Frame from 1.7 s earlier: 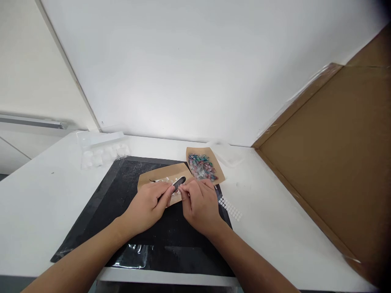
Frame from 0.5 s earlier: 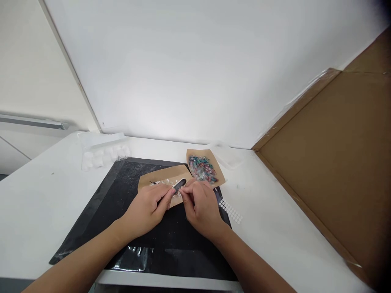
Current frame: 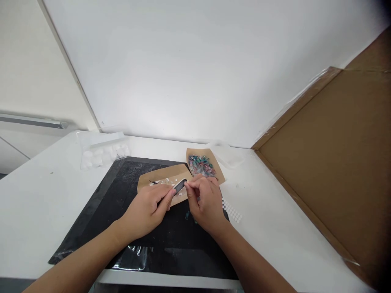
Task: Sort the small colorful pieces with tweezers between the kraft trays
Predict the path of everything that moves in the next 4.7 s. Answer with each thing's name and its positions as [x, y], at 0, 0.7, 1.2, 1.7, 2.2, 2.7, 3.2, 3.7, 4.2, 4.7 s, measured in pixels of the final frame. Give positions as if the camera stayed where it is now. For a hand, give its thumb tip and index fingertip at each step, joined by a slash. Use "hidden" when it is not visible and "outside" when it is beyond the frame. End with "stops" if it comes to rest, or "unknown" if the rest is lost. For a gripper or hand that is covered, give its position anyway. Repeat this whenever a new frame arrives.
small clear nail tip: [185, 184] [181, 191] [185, 185] [185, 188] [182, 191] [182, 189] [186, 185] [183, 189] [185, 186] [185, 185]

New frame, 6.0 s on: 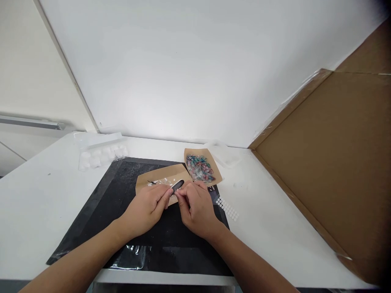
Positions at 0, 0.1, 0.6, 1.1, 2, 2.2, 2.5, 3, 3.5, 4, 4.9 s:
small clear nail tip: [176, 191] [178, 188] [173, 193] [177, 189] [208, 167] [207, 169] hidden hidden hidden hidden hidden
right hand: [180, 192]/[182, 198] [182, 189]/[183, 195] [178, 192]/[180, 199] [180, 191]/[181, 195] [211, 172]/[209, 167] [209, 171]/[210, 165] [206, 170]/[210, 167] [216, 163]/[212, 164] [225, 163]/[214, 166] [226, 162]/[212, 155] [209, 169]/[206, 171]

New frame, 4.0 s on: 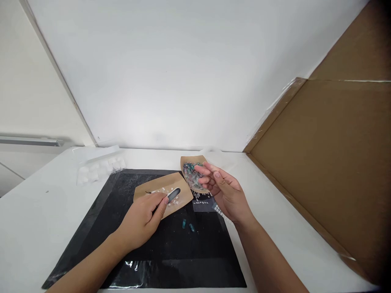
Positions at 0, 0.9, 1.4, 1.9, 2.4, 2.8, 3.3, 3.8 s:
small clear nail tip: hidden hidden hidden hidden [205, 172] [210, 170] [212, 171] [212, 176]
right hand: [217, 170]/[204, 163] [203, 176]/[201, 179] [203, 183]/[202, 185] [201, 185]/[201, 187] [207, 174]/[205, 173] [211, 171]/[210, 171] [214, 168]/[210, 170] [214, 174]/[205, 168]

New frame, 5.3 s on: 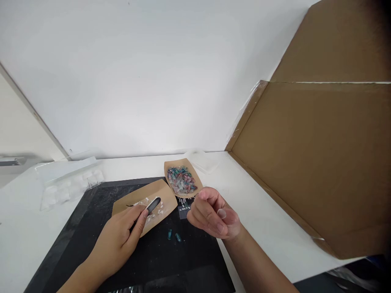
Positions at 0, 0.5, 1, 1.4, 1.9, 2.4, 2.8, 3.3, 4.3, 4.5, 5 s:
small clear nail tip: [221, 213] [216, 216] [197, 212] [177, 210] [161, 211] [156, 215] [154, 214] [158, 210] [161, 204] stops
left hand: [147, 213]/[145, 226] [148, 213]/[146, 224] [147, 213]/[145, 225] [147, 213]/[146, 225] [150, 214]/[149, 229] [150, 216]/[148, 231] [150, 215]/[149, 229] [149, 214]/[148, 228] [154, 223]/[159, 222] [156, 223]/[160, 220] [151, 216]/[155, 227]
right hand: [225, 212]/[201, 197] [221, 215]/[202, 203] [197, 214]/[189, 207] [173, 215]/[172, 201] [160, 209]/[171, 208] [156, 214]/[165, 215] [155, 215]/[160, 212] [160, 210]/[162, 208] [164, 205]/[163, 205] [163, 206]/[162, 208] [162, 205]/[164, 211]

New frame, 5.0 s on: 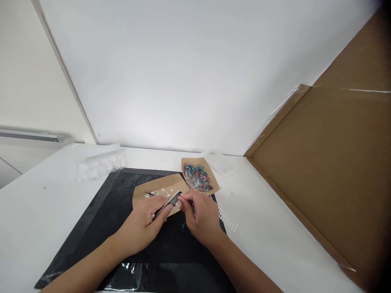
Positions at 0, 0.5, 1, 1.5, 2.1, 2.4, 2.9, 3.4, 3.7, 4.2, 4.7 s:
small clear nail tip: [179, 197] [178, 195] [173, 200] [179, 194] [212, 173] [205, 176] hidden hidden hidden hidden hidden
left hand: [172, 205]/[174, 216] [169, 204]/[161, 224] [169, 204]/[162, 225] [170, 205]/[163, 224] [171, 204]/[164, 220] [170, 204]/[163, 220] [171, 204]/[165, 219] stops
right hand: [182, 197]/[182, 203] [180, 196]/[181, 204] [177, 199]/[179, 206] [181, 195]/[181, 201] [211, 174]/[212, 172] [207, 179]/[206, 175] [203, 178]/[202, 179] [201, 180]/[200, 177] [199, 179]/[197, 179] [205, 177]/[204, 180] [210, 175]/[205, 172]

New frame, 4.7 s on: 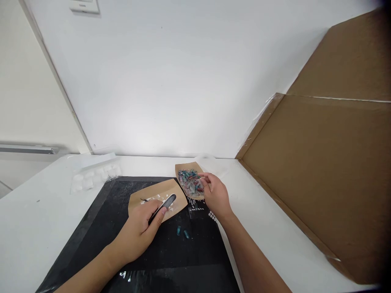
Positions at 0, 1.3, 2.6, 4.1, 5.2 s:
small clear nail tip: [200, 177] [175, 197] [170, 195] [171, 196] [171, 198]
right hand: [202, 179]/[198, 176] [178, 198]/[174, 197] [172, 197]/[175, 205] [173, 198]/[175, 205] [175, 198]/[174, 201]

